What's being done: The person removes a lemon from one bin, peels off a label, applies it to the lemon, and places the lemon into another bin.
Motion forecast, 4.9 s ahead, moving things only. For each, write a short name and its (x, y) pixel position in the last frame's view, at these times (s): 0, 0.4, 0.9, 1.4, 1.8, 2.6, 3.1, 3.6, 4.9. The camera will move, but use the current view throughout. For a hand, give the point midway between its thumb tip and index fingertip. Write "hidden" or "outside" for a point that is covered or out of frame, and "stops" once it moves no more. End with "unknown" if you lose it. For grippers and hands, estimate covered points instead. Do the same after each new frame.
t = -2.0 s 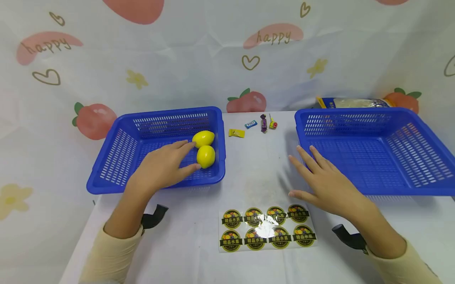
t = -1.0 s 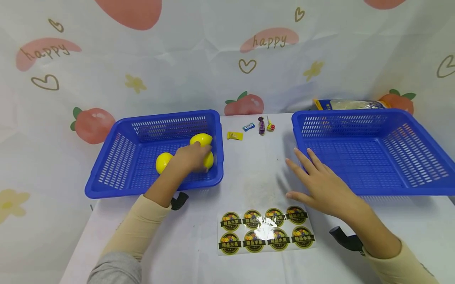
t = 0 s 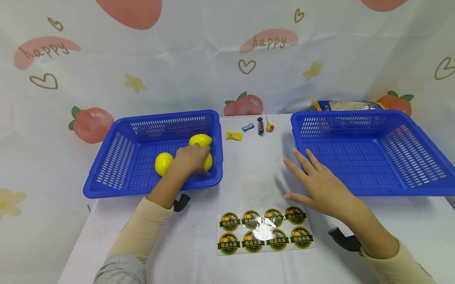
yellow lemon: (205, 160) (203, 159) (202, 149) (208, 141) (222, 149) (261, 178) (251, 184) (247, 182) (254, 182)
left hand: (206, 163) (204, 160) (204, 149) (212, 142) (228, 151) (265, 179) (256, 184) (252, 180) (254, 183)

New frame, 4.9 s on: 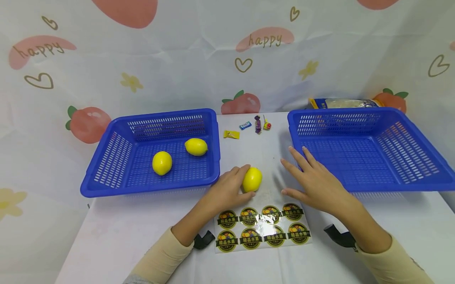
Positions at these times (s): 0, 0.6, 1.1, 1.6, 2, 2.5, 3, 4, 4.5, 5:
left hand: (251, 181) (249, 182) (248, 181) (236, 197) (229, 224) (227, 226) (227, 221) (227, 221) (226, 219) (225, 218)

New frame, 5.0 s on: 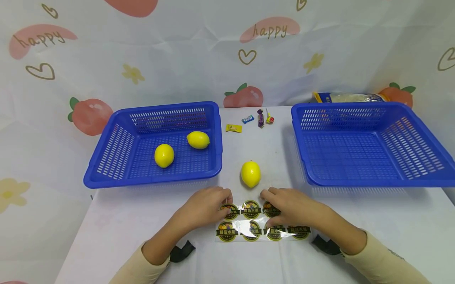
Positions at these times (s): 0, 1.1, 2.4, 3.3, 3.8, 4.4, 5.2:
yellow lemon: (250, 174) (250, 174) (251, 174) (253, 180) stops
round black and gold sticker: (230, 211) (237, 208) (246, 189) (251, 181) stops
left hand: (227, 211) (232, 208) (242, 186) (246, 174) stops
right hand: (263, 216) (263, 216) (253, 178) (249, 184) stops

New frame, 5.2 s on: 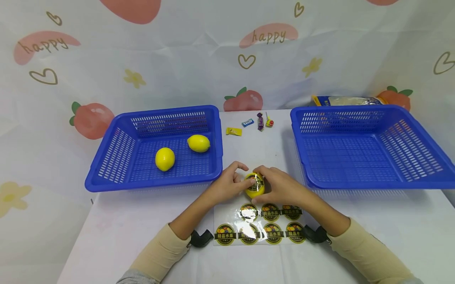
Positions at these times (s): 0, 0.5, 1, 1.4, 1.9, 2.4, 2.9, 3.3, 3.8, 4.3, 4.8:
right hand: (250, 189) (250, 189) (250, 186) (249, 179) (249, 176) (254, 179) (255, 180) (255, 186) (254, 181) (256, 186) (251, 188)

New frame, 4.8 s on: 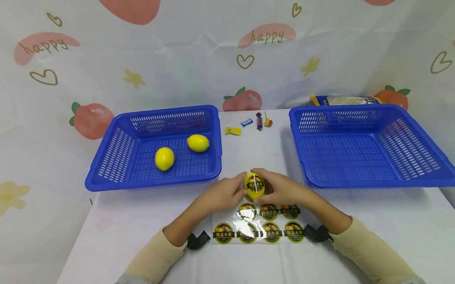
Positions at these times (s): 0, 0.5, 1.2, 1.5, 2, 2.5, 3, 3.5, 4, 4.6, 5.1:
yellow lemon: (255, 185) (255, 187) (253, 190) (258, 186) (284, 158) (313, 120) (310, 127) (305, 137) stops
round black and gold sticker: (255, 184) (255, 185) (252, 189) (258, 185) (285, 155) (315, 117) (311, 124) (305, 134) stops
left hand: (246, 184) (229, 161) (220, 157) stops
right hand: (250, 187) (251, 188) (249, 192) (253, 188) (279, 161) (308, 122) (308, 130) (301, 137) (304, 136) (302, 129) (297, 163)

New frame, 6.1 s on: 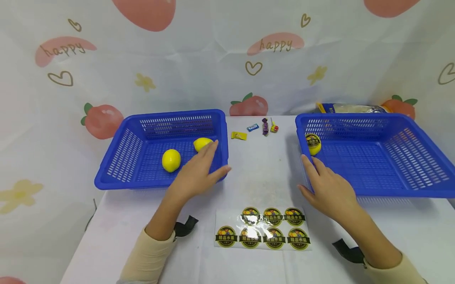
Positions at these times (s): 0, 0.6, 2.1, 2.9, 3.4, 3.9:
yellow lemon: (171, 160) (172, 159) (178, 150) (222, 154) (258, 183) (251, 188)
left hand: (220, 153) (172, 156) (177, 149) (226, 151) (262, 181) (256, 185)

